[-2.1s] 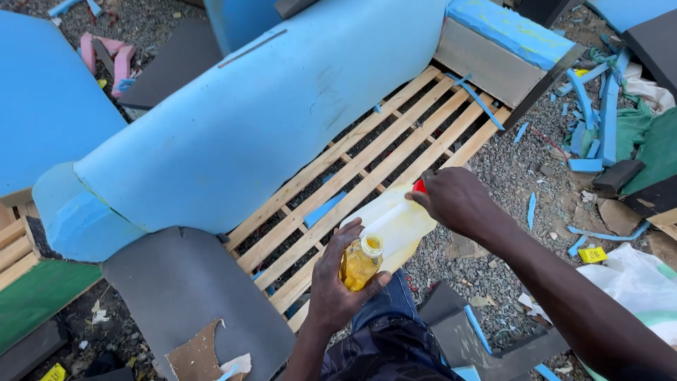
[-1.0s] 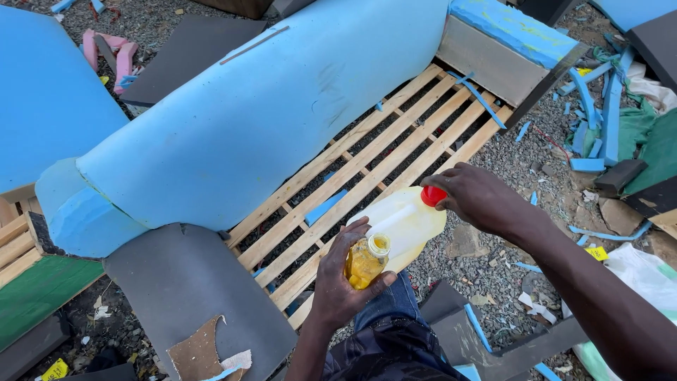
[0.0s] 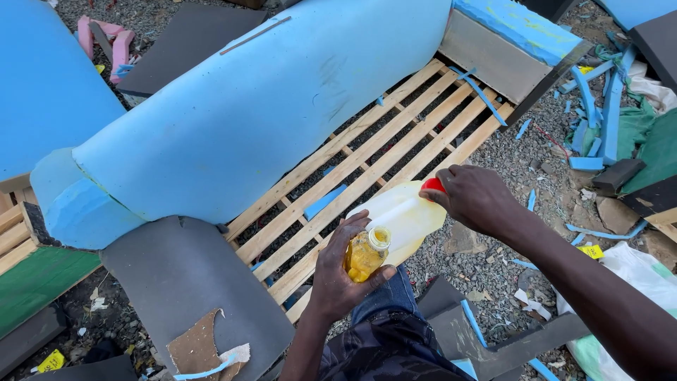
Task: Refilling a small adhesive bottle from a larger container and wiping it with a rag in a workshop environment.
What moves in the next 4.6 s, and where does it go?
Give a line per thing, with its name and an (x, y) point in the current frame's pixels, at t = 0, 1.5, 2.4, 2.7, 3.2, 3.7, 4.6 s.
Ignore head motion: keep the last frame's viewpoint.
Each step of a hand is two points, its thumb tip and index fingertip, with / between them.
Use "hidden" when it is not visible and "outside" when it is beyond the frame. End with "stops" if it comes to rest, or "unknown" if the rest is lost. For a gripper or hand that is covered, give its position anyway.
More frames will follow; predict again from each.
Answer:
small clear bottle of yellow adhesive: (366, 255) (368, 256) (366, 255) (367, 256) (378, 257) stops
white plastic jerrycan with red cap: (404, 219) (406, 222) (407, 221) (408, 221) (416, 224) stops
left hand: (393, 270)/(371, 221) (395, 271)/(376, 223) (392, 270)/(372, 220) (395, 273)/(373, 221) (404, 273)/(383, 222) stops
right hand: (422, 193)/(442, 185) (440, 203)/(427, 185) (425, 199)/(437, 183) (429, 208)/(433, 180) (433, 209)/(454, 198) (434, 209)/(469, 231) (432, 208)/(448, 191)

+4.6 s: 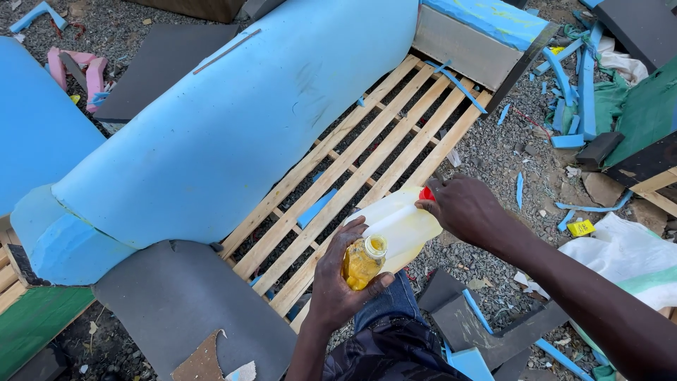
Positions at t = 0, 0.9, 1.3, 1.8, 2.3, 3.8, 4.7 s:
small clear bottle of yellow adhesive: (363, 264) (366, 260) (380, 258) (378, 256) (378, 253) (376, 248) (368, 249)
white plastic jerrycan with red cap: (401, 224) (406, 223) (414, 221) (412, 224) (416, 223) (418, 223) (411, 224)
left hand: (392, 277)/(367, 227) (395, 273)/(368, 223) (407, 273)/(382, 225) (406, 268)/(380, 222) (403, 267)/(379, 219) (401, 263)/(380, 216) (395, 264)/(374, 220)
right hand: (416, 204)/(430, 185) (420, 198)/(434, 189) (429, 195)/(443, 186) (432, 194)/(442, 188) (431, 197)/(441, 181) (438, 194)/(447, 179) (428, 198)/(436, 179)

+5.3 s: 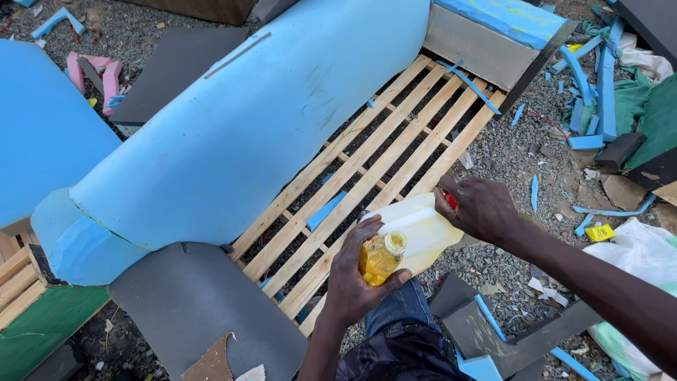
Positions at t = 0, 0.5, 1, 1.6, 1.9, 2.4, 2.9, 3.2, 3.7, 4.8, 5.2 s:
left hand: (408, 273)/(383, 227) (406, 271)/(381, 224) (408, 270)/(381, 221) (414, 274)/(387, 226) (416, 279)/(390, 227) (411, 276)/(385, 228) (408, 272)/(382, 223) (408, 274)/(383, 228) (413, 274)/(386, 227) (406, 277)/(375, 244) (407, 272)/(376, 240)
right hand: (436, 197)/(448, 190) (432, 203)/(444, 189) (436, 201)/(443, 186) (442, 196)/(460, 197) (442, 202)/(458, 186) (434, 200)/(457, 193) (481, 162)/(463, 139) outside (562, 16)/outside (434, 204)/(447, 193) (436, 197)/(453, 191)

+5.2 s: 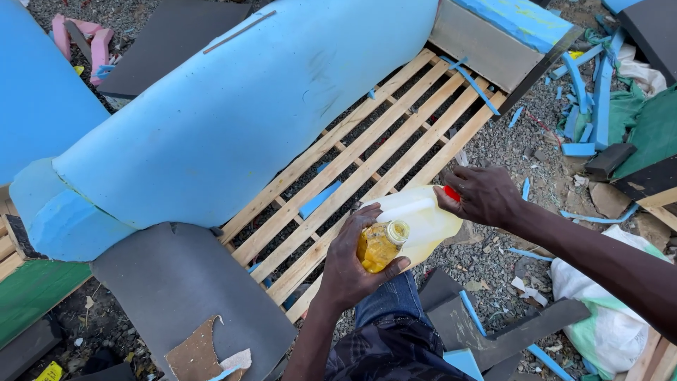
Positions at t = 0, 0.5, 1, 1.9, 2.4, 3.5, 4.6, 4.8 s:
right hand: (438, 192)/(454, 187) (439, 190)/(459, 190) (441, 194)/(465, 195) stops

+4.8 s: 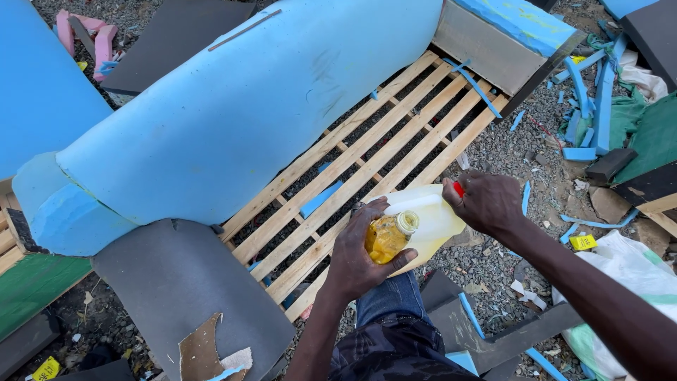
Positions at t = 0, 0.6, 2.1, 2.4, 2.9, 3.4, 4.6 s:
small clear bottle of yellow adhesive: (389, 237) (383, 255) (324, 281) (325, 279) (324, 280) (314, 285) (240, 348)
white plastic jerrycan with red cap: (424, 219) (422, 225) (420, 233) (420, 232) (420, 232) (421, 234) (457, 358)
left hand: (416, 256)/(387, 221) (409, 274)/(391, 221) (354, 283)/(329, 256) (354, 281)/(331, 250) (354, 283)/(330, 259) (339, 284)/(323, 268) (264, 335)/(243, 324)
right hand: (444, 186)/(467, 197) (409, 221)/(411, 218) (427, 199)/(440, 215) (427, 200)/(439, 216) (427, 199)/(438, 215) (426, 202)/(427, 213) (415, 343)/(431, 358)

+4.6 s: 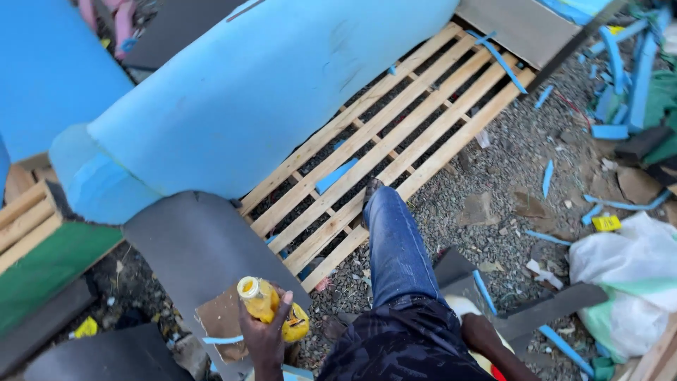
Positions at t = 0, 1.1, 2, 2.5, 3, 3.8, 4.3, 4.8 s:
small clear bottle of yellow adhesive: (268, 307) (396, 223) (502, 165) (490, 125) (470, 100) hidden hidden hidden
white plastic jerrycan with red cap: (473, 330) hidden hidden hidden (493, 262) (526, 183) (539, 169) (552, 161)
left hand: (290, 296)/(270, 286) (423, 234)/(405, 214) (526, 177)/(510, 158) (510, 136)/(500, 119) (487, 110)/(478, 96) unknown

